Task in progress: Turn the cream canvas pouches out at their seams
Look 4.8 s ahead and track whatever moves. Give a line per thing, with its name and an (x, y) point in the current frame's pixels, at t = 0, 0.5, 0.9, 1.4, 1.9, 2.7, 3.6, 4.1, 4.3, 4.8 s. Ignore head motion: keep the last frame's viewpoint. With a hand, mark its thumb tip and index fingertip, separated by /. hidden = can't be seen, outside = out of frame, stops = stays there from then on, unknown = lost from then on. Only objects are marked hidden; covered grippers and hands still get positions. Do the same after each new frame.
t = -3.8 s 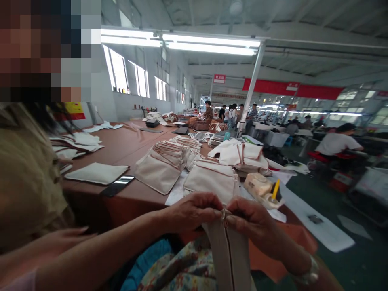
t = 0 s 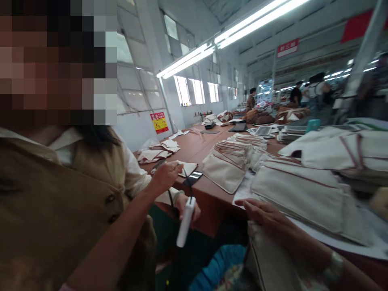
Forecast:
cream canvas pouch with brown trim: (270, 260) (296, 258) (295, 225) (282, 190) (280, 179) (303, 189) (323, 254) (303, 243) (303, 228) (290, 193)
left hand: (182, 165)/(179, 174) (227, 176)/(228, 167) (291, 207)/(292, 221) (288, 201)/(286, 204) (285, 199)/(284, 200) (295, 191)/(296, 198) (309, 220)/(305, 224) (289, 212)/(290, 220) (295, 207)/(295, 214) (297, 188)/(290, 203)
right hand: (245, 204)/(234, 205) (292, 200)/(272, 190) (300, 197)/(288, 185) (291, 203)/(295, 204) (291, 187)/(297, 197) (316, 185)/(308, 190) (311, 219)/(316, 228) (304, 217)/(309, 222) (305, 213)/(302, 213) (303, 202)/(298, 204)

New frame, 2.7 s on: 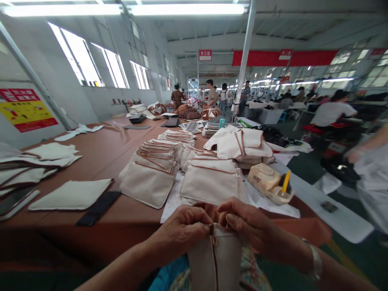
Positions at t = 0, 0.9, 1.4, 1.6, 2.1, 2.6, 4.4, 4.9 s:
cream canvas pouch with brown trim: (215, 260) outside outside outside (214, 285) (216, 283) hidden hidden
left hand: (211, 232)/(212, 239) outside (204, 285)/outside (211, 264)/(212, 273) (213, 225)/(208, 241) (216, 234)/(212, 244) unknown
right hand: (227, 219)/(222, 223) outside (219, 281)/(224, 287) (221, 262)/(218, 265) (219, 237)/(215, 243) (217, 225)/(223, 243) unknown

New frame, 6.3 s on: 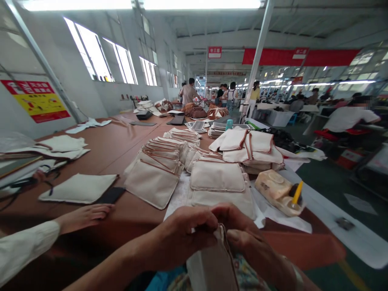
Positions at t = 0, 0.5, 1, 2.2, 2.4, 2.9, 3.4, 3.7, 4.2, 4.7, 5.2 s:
cream canvas pouch with brown trim: (211, 265) (216, 270) (220, 273) (218, 276) (219, 276) (209, 278) (207, 277) (207, 272) (212, 271) (215, 275) (213, 280)
left hand: (215, 244)/(212, 244) (207, 246)/(207, 248) (206, 243)/(208, 243) (203, 242)/(202, 241) (203, 238)/(203, 245) (202, 231)/(199, 236) (207, 233)/(204, 241) (209, 236)/(206, 239) (208, 236)/(207, 242) (208, 236)/(206, 241) (209, 243)/(206, 249)
right hand: (229, 230)/(218, 217) (221, 244)/(224, 254) (214, 253)/(213, 242) (208, 252)/(210, 245) (206, 252)/(210, 247) (208, 256)/(213, 252) (211, 240)/(216, 240) (213, 237)/(212, 243) (212, 224)/(215, 236) (205, 235)/(212, 238) (210, 240)/(210, 241)

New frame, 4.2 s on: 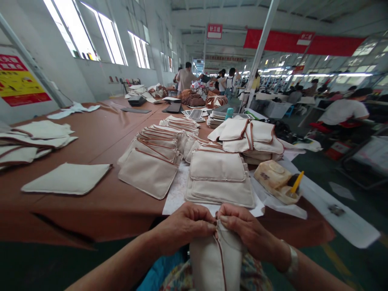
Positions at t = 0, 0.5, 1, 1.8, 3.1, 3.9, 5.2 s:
cream canvas pouch with brown trim: (216, 260) (219, 266) (217, 272) (221, 275) (221, 283) (221, 283) (190, 280)
left hand: (218, 232)/(216, 236) (216, 230)/(214, 235) (217, 237)/(213, 243) (224, 248)/(217, 250) (229, 250)/(218, 258) (238, 233)/(221, 238) (204, 270)/(201, 254)
right hand: (221, 218)/(223, 229) (214, 231)/(221, 232) (218, 234)/(218, 235) (236, 221)/(236, 241) (235, 224)/(238, 254) (233, 226)/(234, 241) (205, 251)/(205, 245)

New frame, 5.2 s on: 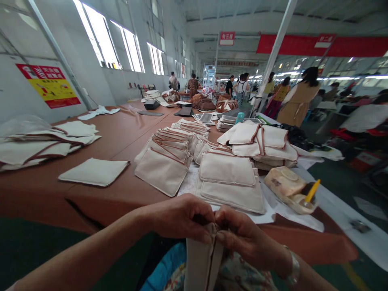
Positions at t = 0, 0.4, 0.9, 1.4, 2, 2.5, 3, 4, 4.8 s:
cream canvas pouch with brown trim: (204, 259) (214, 259) (226, 264) (228, 267) (224, 268) (222, 272) (224, 271) (210, 234) (246, 130)
left hand: (217, 249)/(213, 240) (219, 237)/(217, 239) (229, 245)/(220, 239) (228, 236)/(222, 241) (224, 238)/(222, 240) (236, 237)/(232, 248) (235, 242)/(227, 247) (213, 204)/(201, 219) (211, 198)/(212, 197)
right hand: (218, 237)/(217, 233) (224, 224)/(227, 234) (226, 222)/(231, 236) (224, 234)/(232, 235) (227, 233)/(228, 236) (238, 243)/(236, 250) (237, 234)/(242, 251) (223, 229)/(213, 201) (243, 158)/(244, 159)

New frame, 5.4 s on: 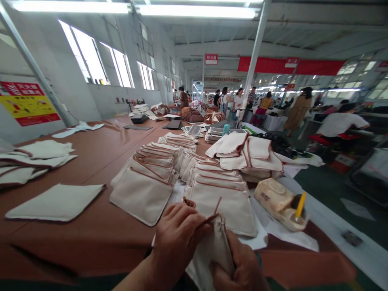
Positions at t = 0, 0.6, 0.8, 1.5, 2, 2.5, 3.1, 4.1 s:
cream canvas pouch with brown trim: (209, 251) outside outside outside outside outside outside outside
left hand: (206, 226)/(208, 225) (189, 280)/(185, 282) (184, 290)/(173, 276) outside (181, 289)/outside (184, 280)/(185, 290) (186, 280)/(189, 283) (189, 282)/(184, 290)
right hand: (215, 273)/(212, 242) (202, 284)/(209, 280) (202, 287)/(208, 284) outside outside outside (194, 281)/(192, 286) outside

